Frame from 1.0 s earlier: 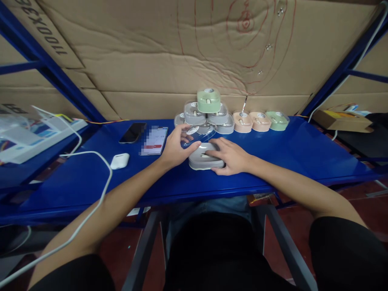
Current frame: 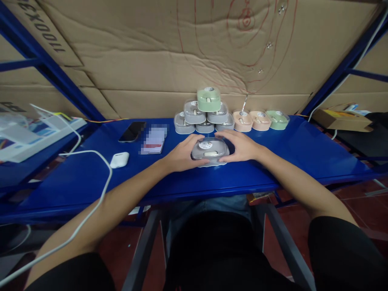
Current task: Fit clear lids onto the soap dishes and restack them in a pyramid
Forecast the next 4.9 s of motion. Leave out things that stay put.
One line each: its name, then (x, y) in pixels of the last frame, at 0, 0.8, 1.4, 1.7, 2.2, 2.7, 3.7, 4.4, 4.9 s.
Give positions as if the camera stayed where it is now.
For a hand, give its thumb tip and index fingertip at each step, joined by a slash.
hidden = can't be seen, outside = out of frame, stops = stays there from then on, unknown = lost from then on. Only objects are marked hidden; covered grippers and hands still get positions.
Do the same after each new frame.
gray soap dish: (210, 153) (212, 152) (211, 153) (215, 149) (286, 93) (273, 110) (276, 111) stops
clear lid with sticker: (209, 147) (211, 147) (211, 149) (216, 144) (289, 90) (274, 106) stops
green soap dish insert: (209, 102) (209, 102) (209, 102) (209, 102) (209, 102) (209, 102) (205, 96) (208, 151) (208, 152)
clear lid with sticker: (209, 95) (209, 95) (209, 95) (209, 95) (209, 95) (209, 95) (205, 91) (209, 146) (222, 135)
left hand: (209, 162)/(207, 139) (211, 165)/(210, 139) (208, 168)/(208, 137) (206, 163)/(204, 132) (204, 153)/(202, 131) (204, 154)/(203, 133) (204, 153)/(204, 136) (206, 162)/(203, 132) (205, 165)/(205, 134)
right hand: (219, 162)/(212, 136) (221, 161)/(215, 142) (218, 167)/(208, 140) (220, 161)/(212, 134) (273, 103)/(296, 88) (267, 112)/(286, 103) (199, 103)/(213, 90) (217, 163)/(204, 141) (227, 152)/(215, 131)

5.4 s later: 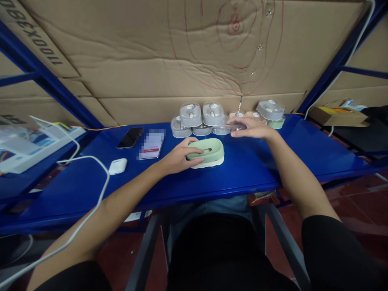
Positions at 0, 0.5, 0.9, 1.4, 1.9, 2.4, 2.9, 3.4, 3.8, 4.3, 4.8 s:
green soap dish insert: (207, 151) (198, 142) (198, 140) (194, 130) (206, 151) (206, 156) stops
clear lid with sticker: (235, 125) (230, 131) (228, 136) (217, 143) (231, 125) (224, 130) (223, 131) (210, 145) (208, 149) stops
left hand: (202, 160)/(204, 155) (194, 146)/(193, 145) (193, 142)/(194, 145) (186, 136)/(188, 135) (203, 160)/(204, 146) (203, 171)/(207, 146) (201, 170)/(209, 145) (203, 169)/(200, 133) (202, 167)/(200, 135) (202, 167)/(201, 141) (203, 168)/(201, 139)
right hand: (230, 136)/(225, 127) (232, 142)/(226, 133) (234, 150)/(224, 134) (224, 159)/(212, 138) (228, 140)/(224, 120) (223, 147)/(217, 125) (221, 148)/(216, 126) (214, 165)/(204, 139) (216, 169)/(203, 144) (214, 168)/(200, 145) (214, 167)/(199, 145)

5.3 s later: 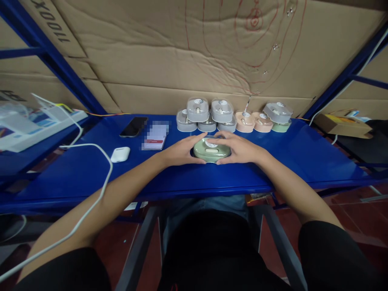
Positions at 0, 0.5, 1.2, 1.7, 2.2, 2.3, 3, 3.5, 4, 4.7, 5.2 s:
green soap dish insert: (212, 150) (211, 150) (256, 104) (253, 110) (256, 110) (256, 110) (260, 112) stops
clear lid with sticker: (212, 146) (211, 145) (258, 100) (255, 106) (257, 106) (257, 106) (261, 107) stops
gray soap dish insert: (222, 112) (222, 112) (222, 112) (222, 112) (222, 112) (222, 112) (220, 109) (218, 138) (210, 150) (213, 150) (205, 135)
clear lid with sticker: (222, 106) (222, 106) (222, 106) (222, 106) (222, 106) (222, 106) (221, 104) (220, 133) (210, 146) (234, 119) (231, 119)
left hand: (206, 165)/(208, 133) (206, 162)/(206, 133) (204, 150)/(203, 130) (204, 152)/(203, 133) (203, 152)/(203, 134) (203, 152)/(203, 134) (204, 153)/(204, 135) (204, 153)/(201, 126) (205, 164)/(207, 133) (206, 160)/(211, 152) (199, 142)/(200, 140)
right hand: (216, 164)/(204, 141) (216, 165)/(204, 140) (250, 111)/(263, 96) (246, 114)/(262, 108) (249, 113)/(263, 108) (250, 111)/(266, 107) (214, 115)/(228, 106) (227, 147)/(217, 128) (214, 165)/(202, 137) (224, 130)/(229, 112) (225, 124)/(230, 114)

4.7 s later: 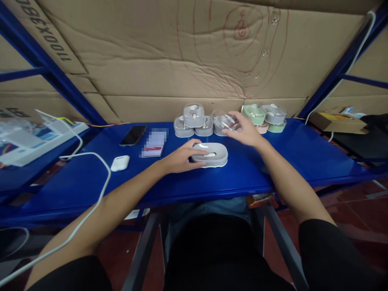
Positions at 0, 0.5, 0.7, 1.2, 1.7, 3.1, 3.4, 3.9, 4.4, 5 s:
gray soap dish insert: (210, 154) (201, 140) (202, 140) (200, 140) (195, 127) (210, 153) (210, 154) (206, 153) stops
clear lid with sticker: (229, 123) (226, 122) (226, 126) (226, 132) (225, 123) (226, 121) (217, 133) (207, 148) stops
left hand: (204, 164)/(209, 156) (196, 146)/(198, 145) (195, 143)/(196, 146) (195, 142)/(195, 147) (186, 132)/(189, 139) (204, 167)/(206, 140) (205, 168)/(201, 135) (205, 169)/(200, 134) (205, 167)/(203, 138) (205, 164)/(204, 141)
right hand: (220, 133)/(225, 116) (221, 128)/(225, 118) (221, 133)/(220, 128) (218, 138)/(219, 135) (221, 133)/(222, 115) (218, 133)/(224, 112) (213, 148)/(212, 125) (207, 164)/(202, 140) (207, 163)/(201, 141) (211, 168)/(201, 141)

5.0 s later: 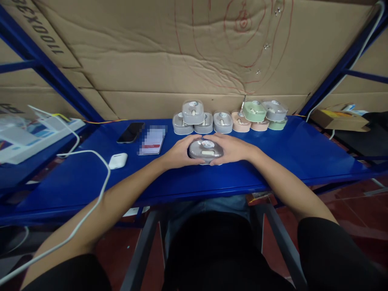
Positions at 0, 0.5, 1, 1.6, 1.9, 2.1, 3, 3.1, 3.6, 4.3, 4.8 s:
gray soap dish insert: (206, 151) (206, 152) (208, 152) (208, 153) (209, 152) (209, 152) (204, 150) (203, 149) (209, 136) (275, 96) (269, 100)
clear lid with sticker: (206, 147) (206, 148) (209, 148) (209, 148) (209, 147) (210, 147) (204, 145) (203, 144) (209, 131) (276, 92) (271, 95)
left hand: (204, 162)/(203, 138) (203, 164)/(204, 139) (204, 165)/(205, 142) (204, 165)/(205, 142) (204, 164)/(205, 142) (204, 164)/(205, 142) (201, 161)/(200, 133) (200, 160)/(199, 132) (196, 147)/(193, 124) (196, 145)/(196, 131) (197, 147)/(197, 134)
right hand: (211, 166)/(200, 138) (213, 166)/(200, 139) (219, 164)/(201, 141) (212, 166)/(200, 139) (212, 166)/(201, 139) (213, 166)/(201, 139) (210, 166)/(200, 136) (210, 164)/(200, 135) (212, 148)/(209, 123) (267, 101)/(289, 91) (264, 105)/(285, 94)

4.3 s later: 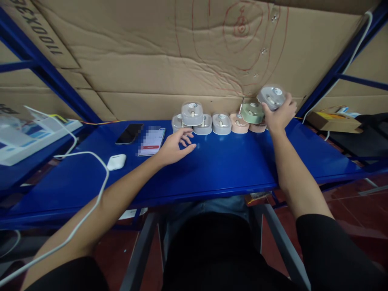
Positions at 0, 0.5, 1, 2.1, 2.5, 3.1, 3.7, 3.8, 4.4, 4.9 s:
gray soap dish insert: (192, 115) (192, 115) (192, 115) (195, 113) (213, 144) (210, 152) (209, 151) (210, 151) (211, 149) (204, 140)
clear lid with sticker: (192, 108) (192, 108) (192, 108) (194, 108) (213, 139) (212, 148) (226, 133) (232, 129) (232, 127) (232, 125)
left hand: (195, 147)/(195, 132) (196, 148)/(196, 135) (195, 147)/(195, 131) (199, 123)/(191, 107) (206, 156)/(210, 132) (202, 167)/(214, 139) (200, 164)/(210, 135) (202, 165)/(212, 141) (207, 162)/(212, 153) (203, 149)/(200, 147)
right hand: (264, 103)/(285, 94) (261, 107)/(281, 96) (262, 107)/(284, 96) (272, 99)/(289, 90) (238, 112)/(238, 109) (214, 167)/(202, 140) (224, 148)/(221, 129) (227, 142)/(227, 129) (227, 141)/(228, 130) (226, 138)/(229, 127)

